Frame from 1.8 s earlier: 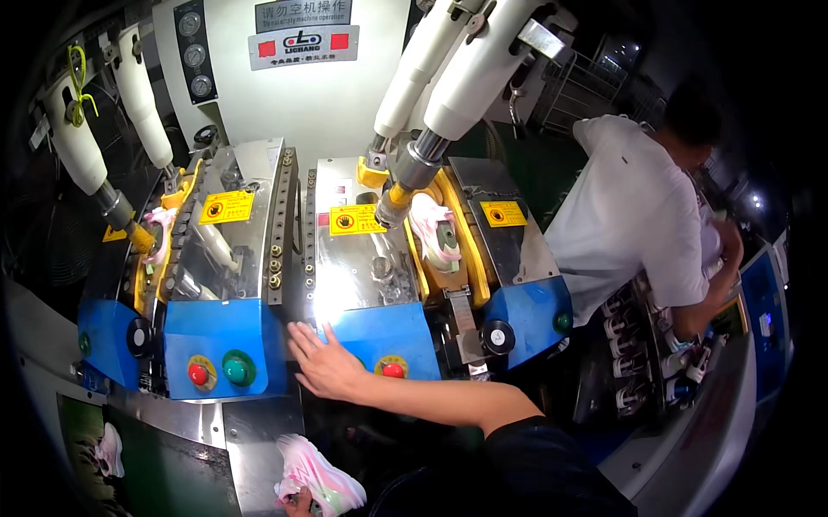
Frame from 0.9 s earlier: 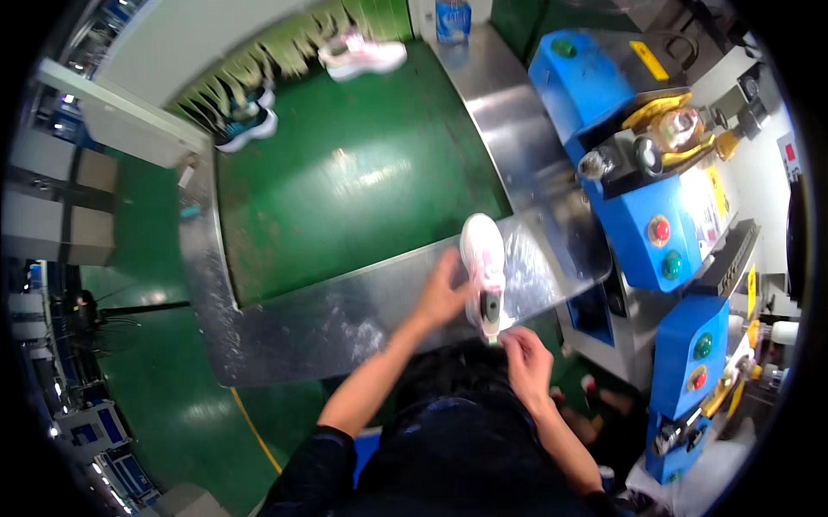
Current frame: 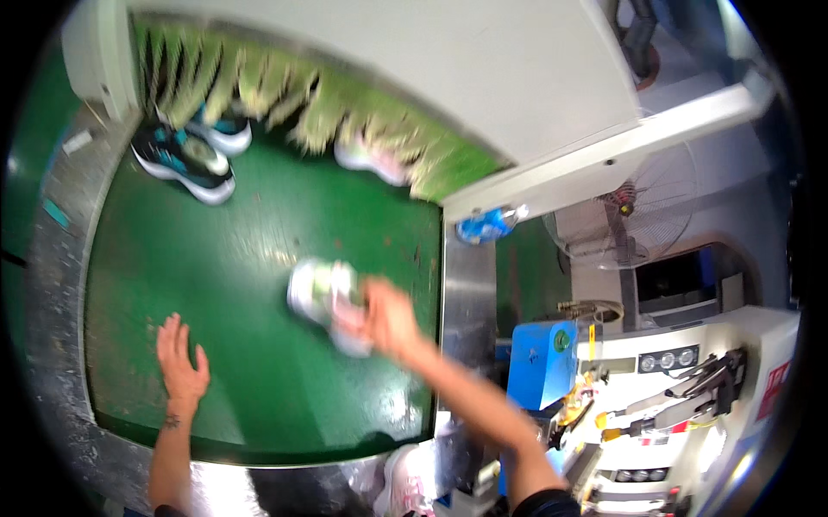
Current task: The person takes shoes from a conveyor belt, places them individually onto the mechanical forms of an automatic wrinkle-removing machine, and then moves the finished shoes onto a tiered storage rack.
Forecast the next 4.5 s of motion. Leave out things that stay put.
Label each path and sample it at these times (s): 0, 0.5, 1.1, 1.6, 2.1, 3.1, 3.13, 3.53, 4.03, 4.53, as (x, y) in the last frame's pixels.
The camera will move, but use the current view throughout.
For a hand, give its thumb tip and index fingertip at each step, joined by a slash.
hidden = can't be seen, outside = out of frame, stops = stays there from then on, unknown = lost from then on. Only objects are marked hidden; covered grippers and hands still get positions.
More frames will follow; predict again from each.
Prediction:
pink and white sneaker: (411, 481) (411, 481) (411, 481) (411, 481) (411, 481) (411, 481) (411, 481) (411, 481) outside hidden
pink and white sneaker: (589, 390) (589, 390) (589, 390) (584, 410) (479, 368) outside outside outside outside hidden
pink and white sneaker: (331, 304) hidden outside (587, 495) (591, 412) (604, 418) stops
left hand: (194, 350)/(182, 326) outside/(411, 510) (579, 459)/(580, 427) (596, 402)/(592, 399) (489, 387)/(473, 365) outside outside outside outside unknown
right hand: (337, 314)/(359, 287) outside outside outside (573, 409)/(579, 420) outside outside outside outside unknown

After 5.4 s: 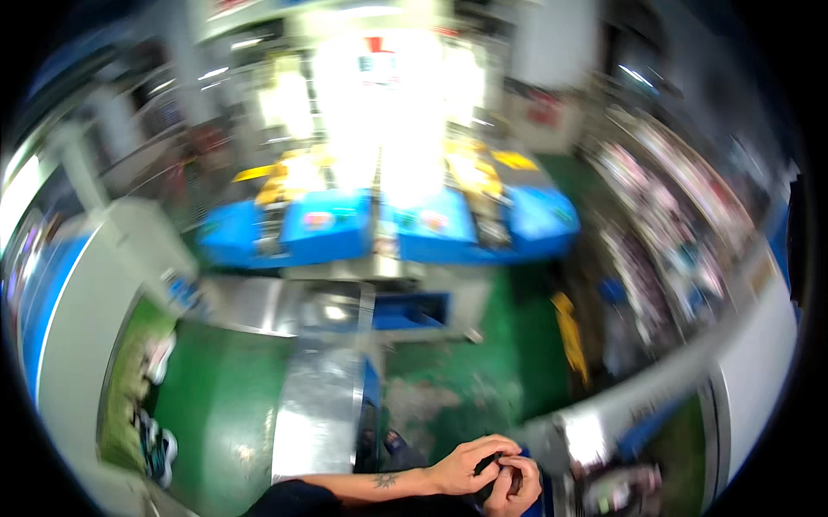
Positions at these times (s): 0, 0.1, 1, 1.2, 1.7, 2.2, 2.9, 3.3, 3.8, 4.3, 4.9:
pink and white sneaker: (481, 171) (481, 171) (481, 171) (481, 171) (481, 171) (481, 171) (477, 187) (396, 324) (335, 381) (326, 371) (311, 363)
black and teal sneaker: (163, 458) (163, 458) (188, 482) (276, 445) (233, 351) (540, 228) (532, 214) (476, 188) (476, 188) (477, 164) (477, 164)
black round adjustment knob: (514, 205) (514, 205) (514, 205) (514, 205) (514, 205) (514, 205) (514, 205) (514, 205) (514, 205) (514, 205) (495, 206)
left hand: (496, 463)/(513, 447) (391, 430)/(392, 415) (255, 515)/(242, 515) (242, 504)/(232, 504) (266, 369)/(257, 362) (489, 213)/(460, 202) (468, 193)/(456, 192) (395, 311)/(375, 316) (350, 379)/(340, 384) (322, 379)/(323, 390) (308, 375)/(300, 382)
right hand: (504, 471)/(511, 461) (440, 424)/(439, 417) (195, 471)/(198, 458) (276, 443)/(287, 435) (284, 380)/(273, 336) (566, 244)/(560, 244) (548, 216)/(546, 219) (476, 177)/(482, 181) (477, 177)/(486, 173) (505, 193)/(515, 194) (487, 216)/(486, 210)

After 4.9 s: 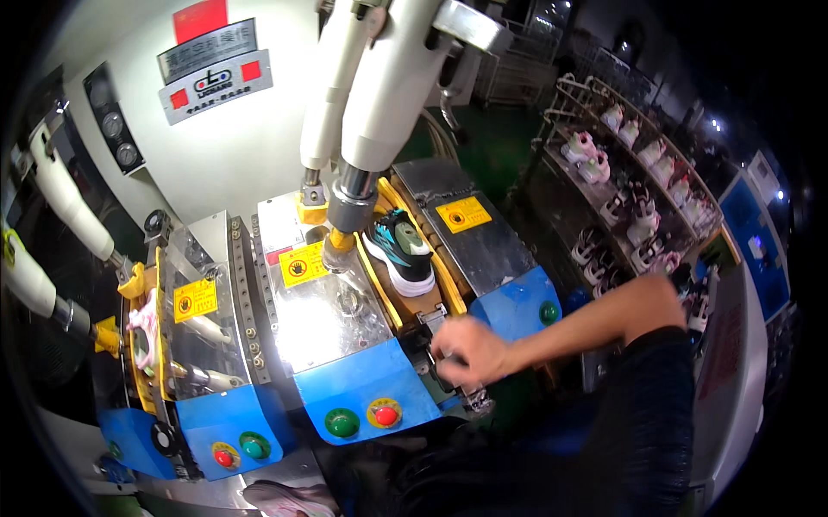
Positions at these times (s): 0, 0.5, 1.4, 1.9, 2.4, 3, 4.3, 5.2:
pink and white sneaker: (290, 499) (284, 499) (305, 510) outside stops
black round adjustment knob: (455, 362) (431, 369) (652, 396) stops
metal lever with black grip: (452, 119) (452, 119) (452, 119) (421, 104) (417, 97) (460, 115) hidden hidden
left hand: (296, 512)/(292, 515) (292, 513)/(289, 514) (305, 500)/(275, 502) (273, 97)/(221, 52) outside outside outside outside
right hand: (447, 383)/(441, 368) (426, 372)/(418, 360) (386, 264)/(402, 229) (392, 120)/(401, 114) (402, 102)/(413, 129) (433, 125)/(446, 152) outside outside

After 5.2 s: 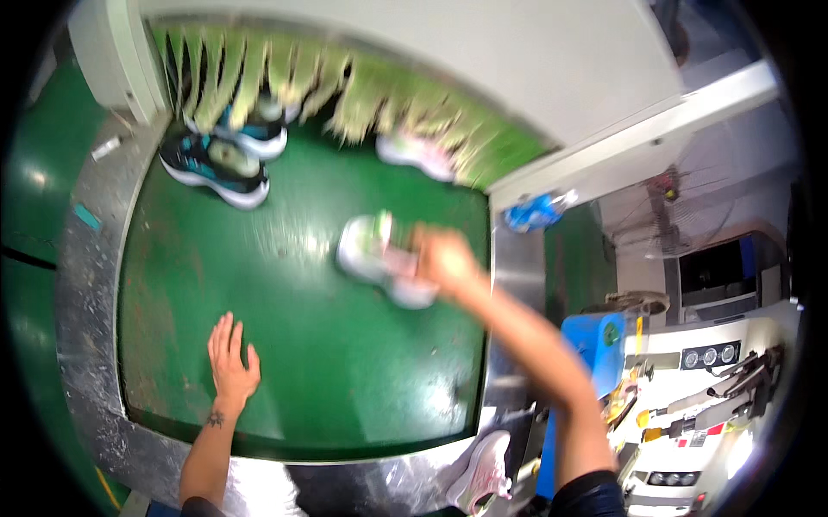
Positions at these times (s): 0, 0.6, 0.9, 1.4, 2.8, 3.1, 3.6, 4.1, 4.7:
pink and white sneaker: (626, 330) (626, 330) (626, 330) (614, 376) (573, 415) (590, 494) outside outside hidden
pink and white sneaker: (387, 260) outside outside (627, 487) (639, 402) (639, 402) (639, 402) hidden hidden
left hand: (248, 352)/(237, 326) outside/(492, 487) (563, 516)/(562, 485) (623, 385)/(626, 362) (572, 457)/(560, 421) outside unknown
right hand: (398, 274)/(415, 247) outside outside outside/(587, 516) (608, 476)/(635, 462) outside/(600, 506) outside (442, 514)/(476, 511) unknown

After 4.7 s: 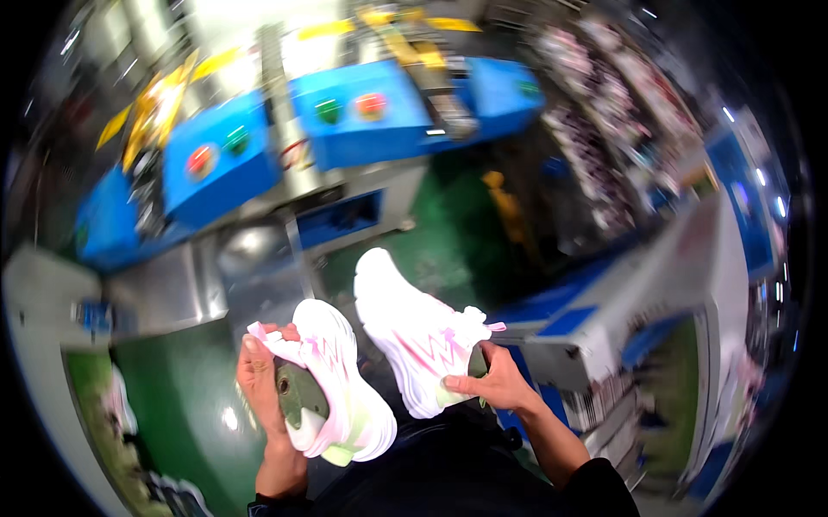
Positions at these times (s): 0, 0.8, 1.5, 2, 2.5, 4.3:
pink and white sneaker: (420, 336) (632, 478) (649, 478) (646, 491) hidden hidden
pink and white sneaker: (326, 385) (630, 477) (636, 444) (641, 439) hidden hidden
black and teal sneaker: (179, 504) (179, 504) (179, 504) (179, 504) (179, 504) (448, 160)
left hand: (245, 341)/(276, 333) (649, 390)/(632, 404) (646, 420)/(640, 418) (492, 479)/(497, 463) (223, 483)/(217, 487) (363, 101)/(319, 90)
right hand: (450, 379)/(454, 345) (611, 485)/(621, 483) (611, 476)/(628, 487) (577, 451)/(592, 439) (195, 416)/(191, 402) (506, 189)/(488, 163)

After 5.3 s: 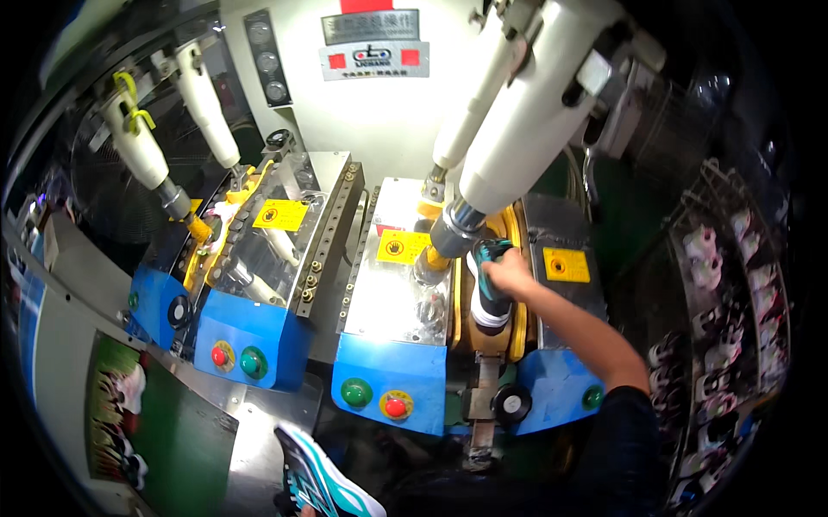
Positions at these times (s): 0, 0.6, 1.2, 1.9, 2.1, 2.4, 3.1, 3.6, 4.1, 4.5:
black and teal sneaker: (323, 478) (305, 466) (290, 472) (227, 470) (215, 467) (215, 467) (215, 467) (215, 467) hidden hidden
pink and white sneaker: (215, 233) (215, 233) (215, 233) (215, 233) (215, 233) (215, 233) (215, 233) (215, 233) (241, 241) (147, 269)
black and teal sneaker: (490, 282) (474, 272) (475, 269) (475, 269) (475, 269) (475, 269) (475, 269) (475, 269) (475, 269) hidden
pink and white sneaker: (129, 388) (129, 388) (129, 388) (129, 388) (129, 388) (121, 394) (175, 493) (232, 448) (218, 371) (238, 307)
left hand: (305, 506)/(300, 487) (276, 479)/(284, 476) (266, 482)/(267, 475) (260, 477)/(243, 469) (215, 486)/(198, 481) (197, 498)/(184, 495) (164, 486)/(187, 481) (202, 445)/(202, 425) (247, 244)/(238, 233) (147, 299)/(155, 282)
right hand: (486, 270)/(503, 264) (463, 270)/(496, 251) (293, 395)/(287, 368) (259, 479)/(258, 469) (184, 479)/(178, 455) (128, 397)/(112, 385) (170, 501)/(140, 491) (238, 476)/(243, 447) (213, 416)/(227, 412) (221, 310)/(236, 301)

